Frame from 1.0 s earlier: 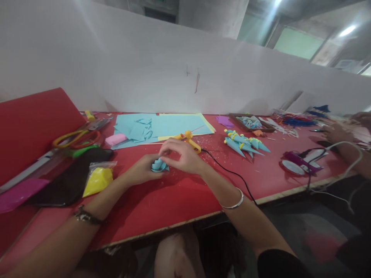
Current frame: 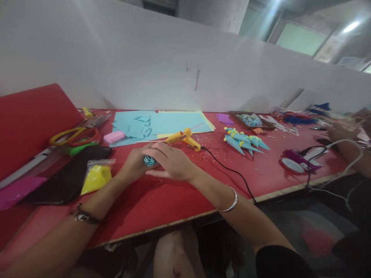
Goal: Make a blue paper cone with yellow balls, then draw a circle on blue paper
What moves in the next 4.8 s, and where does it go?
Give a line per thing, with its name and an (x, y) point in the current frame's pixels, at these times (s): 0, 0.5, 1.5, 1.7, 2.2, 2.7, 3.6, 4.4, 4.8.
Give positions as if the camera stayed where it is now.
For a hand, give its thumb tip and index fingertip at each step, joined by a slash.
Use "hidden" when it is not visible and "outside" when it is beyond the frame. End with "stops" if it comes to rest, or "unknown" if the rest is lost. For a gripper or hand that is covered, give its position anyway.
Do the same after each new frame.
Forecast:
blue paper cone: (150, 161) (151, 162) (153, 162) (153, 162) (152, 156) (151, 150) (159, 146) (157, 148) (156, 149)
left hand: (161, 159)/(159, 154) (157, 162)/(162, 158) (157, 165)/(160, 162) (157, 164)/(160, 162) (150, 165)/(146, 154) (151, 155)/(150, 154) (159, 155)/(160, 155) (157, 153)/(155, 153) (155, 154)/(154, 152)
right hand: (146, 171)/(142, 155) (148, 167)/(143, 160) (152, 166)/(147, 164) (151, 166)/(147, 162) (156, 155)/(153, 152) (158, 152)/(155, 149) (161, 147)/(162, 143) (158, 151)/(156, 147) (158, 151)/(155, 149)

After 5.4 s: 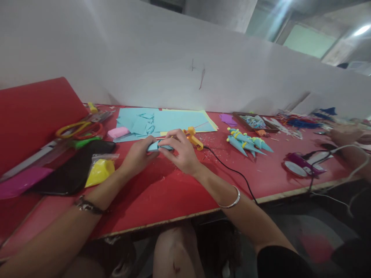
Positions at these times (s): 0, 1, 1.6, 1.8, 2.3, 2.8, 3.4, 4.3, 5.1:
blue paper cone: (157, 146) (160, 147) (159, 151) (157, 157) (154, 153) (153, 155) (157, 151) (161, 142) (163, 141)
left hand: (157, 150)/(157, 149) (155, 152)/(156, 148) (161, 153)/(164, 153) (162, 154)/(163, 155) (165, 160)/(160, 158) (164, 162)/(162, 162) (165, 162)/(162, 163) (171, 165)/(166, 171) (166, 162)/(164, 168)
right hand: (160, 148)/(157, 147) (163, 149)/(160, 147) (157, 156)/(152, 146) (153, 165)/(149, 150) (151, 163)/(149, 148) (148, 168)/(151, 154) (150, 166)/(155, 153) (157, 152)/(159, 149) (155, 155)/(155, 156)

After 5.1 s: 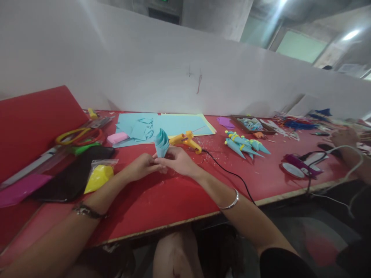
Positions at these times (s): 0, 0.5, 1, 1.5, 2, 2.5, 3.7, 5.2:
blue paper cone: (162, 145) (160, 164) (158, 151) (144, 155) (145, 162) (145, 159) (142, 140) (159, 163)
left hand: (165, 166)/(163, 172) (157, 158)/(156, 161) unknown
right hand: (154, 159)/(154, 160) (157, 162)/(148, 161) (154, 162)/(155, 162) (150, 173)/(157, 176) (149, 174)/(155, 181) (149, 175)/(155, 179) (153, 162)/(154, 170) (161, 168)/(162, 171)

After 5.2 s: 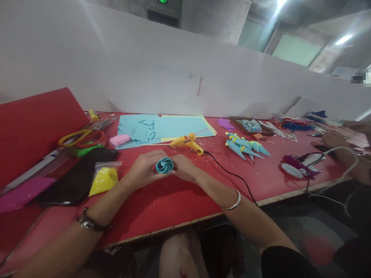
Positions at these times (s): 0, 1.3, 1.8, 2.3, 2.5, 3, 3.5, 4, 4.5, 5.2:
blue paper cone: (165, 165) (152, 149) (156, 149) (153, 156) (153, 159) (147, 159) stops
plastic bag of yellow clay: (104, 178) (104, 178) (104, 178) (111, 173) (113, 172) (150, 177) (151, 176) (153, 175) (156, 184) (151, 180)
left hand: (172, 171)/(169, 169) (154, 146)/(152, 137) (119, 125)/(117, 119) unknown
right hand: (164, 170)/(166, 173) (157, 171)/(167, 177) (163, 168)/(168, 173) (163, 171)/(169, 173) (162, 172)/(169, 174) (162, 169)/(167, 172) (157, 169)/(156, 171) (155, 181)/(154, 183) (161, 186)/(157, 190) (158, 169)/(159, 172)

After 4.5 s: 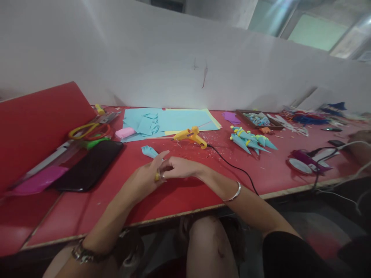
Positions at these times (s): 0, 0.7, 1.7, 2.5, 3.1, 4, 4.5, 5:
plastic bag of yellow clay: (159, 175) (154, 171) (156, 171) (158, 171) (156, 170) (156, 169) (157, 170) (154, 167)
small piece of yellow clay: hidden (159, 160) (173, 157) (169, 162) (172, 160) (169, 156) (164, 155) (166, 150)
left hand: (162, 176)/(166, 154) (160, 170)/(157, 150) (158, 170)/(155, 149) (164, 171)/(157, 148) (160, 169)/(154, 150) (162, 168)/(155, 153) (160, 168)/(153, 159) (158, 167)/(152, 156)
right hand: (164, 177)/(160, 181) (161, 160)/(162, 164) (158, 160)/(163, 166) (155, 170)/(156, 170) (162, 166)/(171, 163) (162, 158)/(155, 162) (162, 155)/(154, 157) (163, 150)/(156, 150)

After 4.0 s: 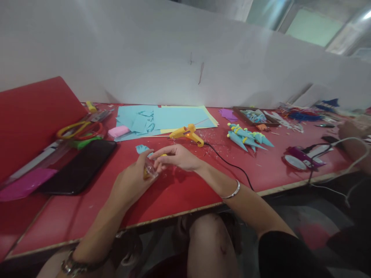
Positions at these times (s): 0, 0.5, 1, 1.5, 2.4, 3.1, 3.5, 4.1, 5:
plastic bag of yellow clay: (149, 171) (150, 173) (148, 170) (146, 169) (140, 170) (139, 166) (140, 165) (144, 167) (157, 188)
small piece of yellow clay: (164, 156) (159, 155) (161, 150) (165, 158) (162, 156) (162, 142) hidden hidden (171, 150)
left hand: (157, 168)/(150, 152) (156, 169)/(149, 159) (153, 167)/(147, 156) (151, 166)/(145, 154) (140, 163)/(136, 148) (139, 162)/(135, 147) (139, 162)/(138, 149) (140, 164)/(144, 156) (153, 182)/(160, 186)
right hand: (156, 159)/(149, 162) (157, 155)/(149, 157) (157, 150)/(150, 150) (159, 164)/(156, 167) (155, 159)/(159, 154) (163, 147)/(159, 147) (163, 145)/(167, 145) (166, 146)/(166, 149) (169, 156)/(163, 158)

